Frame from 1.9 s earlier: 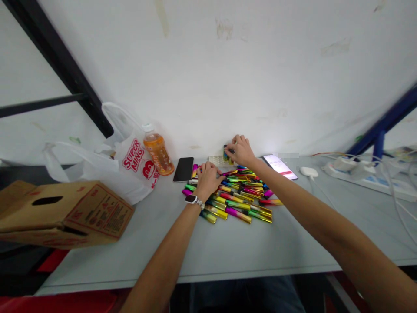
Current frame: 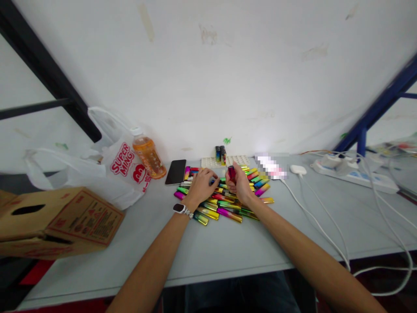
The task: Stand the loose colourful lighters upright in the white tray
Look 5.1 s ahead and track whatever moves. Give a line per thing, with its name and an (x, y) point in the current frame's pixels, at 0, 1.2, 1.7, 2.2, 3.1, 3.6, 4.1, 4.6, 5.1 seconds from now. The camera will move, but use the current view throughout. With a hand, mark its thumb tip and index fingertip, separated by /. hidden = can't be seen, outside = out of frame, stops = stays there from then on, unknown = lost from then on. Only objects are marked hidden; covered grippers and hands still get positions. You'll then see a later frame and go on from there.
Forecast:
magenta and gold lighter: (232, 174) (221, 158) (218, 158) stops
red and gold lighter: hidden hidden (212, 178) (213, 179) (218, 165) (233, 173) (235, 173) (237, 173) (231, 172)
left hand: (218, 179)/(217, 180) (210, 178)/(215, 176) (207, 177)/(210, 176) (210, 180)/(213, 176) (217, 167)/(214, 163) (219, 171)/(215, 175) (215, 173)/(213, 177) (217, 179)/(215, 176) (218, 179)/(219, 178)
right hand: (232, 161)/(229, 179) (218, 154)/(216, 151) (216, 155)/(216, 154) (218, 158)/(216, 150) (224, 166)/(223, 165) (232, 161)/(233, 163) unknown

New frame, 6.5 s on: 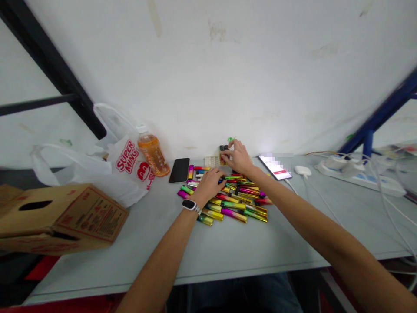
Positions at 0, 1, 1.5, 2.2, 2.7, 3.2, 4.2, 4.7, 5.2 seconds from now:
green and gold lighter: (225, 178) (237, 173) (241, 173) (236, 171) (220, 158) (215, 152) stops
orange-gold lighter: hidden hidden hidden hidden (210, 180) (209, 174) (214, 168) (219, 166) (238, 169)
left hand: (225, 181)/(227, 178) (226, 168)/(226, 168) (221, 179)/(219, 178) (215, 185)/(217, 182) (208, 182)/(214, 179) (207, 182)/(214, 181) (216, 168)/(211, 168) (223, 167)/(217, 164) (215, 175)/(219, 174)
right hand: (223, 156)/(220, 154) (236, 159)/(235, 180) (243, 159)/(239, 179) (238, 161)/(229, 169) (219, 155)/(219, 151) (214, 149)/(213, 148) (213, 148)/(215, 149) (226, 157)/(224, 164) (232, 163)/(234, 174)

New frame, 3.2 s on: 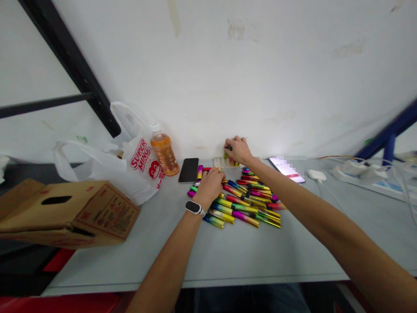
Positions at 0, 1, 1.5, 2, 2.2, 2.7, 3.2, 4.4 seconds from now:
orange-gold lighter: (221, 175) (227, 169) (232, 167) (253, 170) (252, 173) (252, 173) (247, 171) (227, 152)
left hand: (219, 183)/(225, 181) (229, 169)/(224, 168) (237, 168)/(230, 164) (228, 176)/(232, 175) (227, 175)/(231, 177) (224, 178)/(227, 177) stops
right hand: (226, 149)/(225, 148) (225, 148)/(227, 149) (241, 158)/(237, 165) (247, 164)/(248, 175) (245, 170)/(248, 180) (246, 168)/(249, 180) (243, 168)/(244, 169) (225, 150)/(225, 149)

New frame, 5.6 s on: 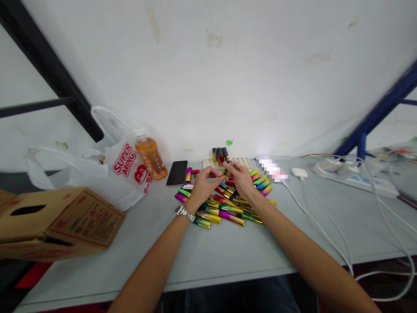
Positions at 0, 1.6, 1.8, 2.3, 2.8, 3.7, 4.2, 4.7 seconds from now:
metallic gold lighter: (223, 175) (230, 172) (228, 172) (217, 160) (214, 157) (221, 157) stops
blue and gold lighter: hidden hidden hidden hidden (207, 174) (217, 162) (233, 173) (235, 175)
left hand: (225, 178)/(218, 178) (210, 181)/(213, 177) (209, 182)/(213, 178) (211, 184)/(216, 180) (210, 175)/(213, 172) (213, 165)/(206, 164) (211, 165)/(212, 172) (216, 171)/(216, 178)
right hand: (225, 164)/(227, 169) (224, 168)/(227, 169) (221, 170)/(225, 170) (216, 157)/(217, 154) (212, 155)/(212, 153) (221, 159)/(219, 166) (230, 164)/(226, 170) (237, 161)/(231, 179)

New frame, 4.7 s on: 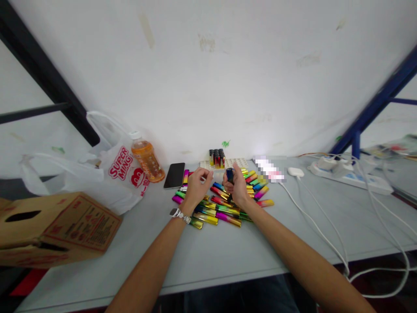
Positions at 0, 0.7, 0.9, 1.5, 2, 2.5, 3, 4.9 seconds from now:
blue and gold lighter: (230, 176) (225, 175) (224, 175) (216, 168) (210, 161) stops
red and gold lighter: hidden hidden hidden hidden (207, 180) (208, 173) (212, 168) (228, 172)
left hand: (212, 172)/(212, 179) (211, 175)/(211, 179) (207, 178)/(209, 175) (203, 181)/(208, 175) (204, 185)/(209, 182) (209, 177)/(213, 173) (213, 171)/(206, 172) (210, 183)/(215, 181)

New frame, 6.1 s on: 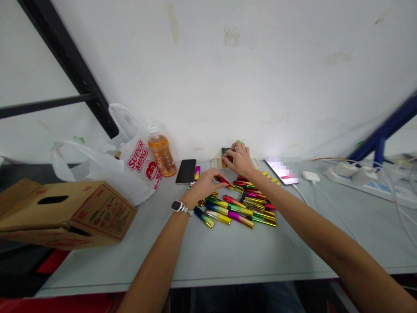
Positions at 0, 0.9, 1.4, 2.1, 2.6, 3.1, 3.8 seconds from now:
orange-red and gold lighter: (223, 181) (232, 168) (245, 175) (243, 176) (240, 171) (221, 159) (218, 155)
left hand: (226, 183)/(225, 182) (227, 173)/(230, 169) (221, 176)/(222, 178) (226, 181)/(228, 183) (219, 187)/(224, 183) (217, 187)/(222, 184) (218, 177)/(225, 173)
right hand: (225, 158)/(225, 157) (239, 166)/(242, 182) (239, 170)/(242, 185) (236, 170)/(241, 185) (234, 169)/(235, 170) (220, 156)/(219, 152) (217, 150)/(216, 150)

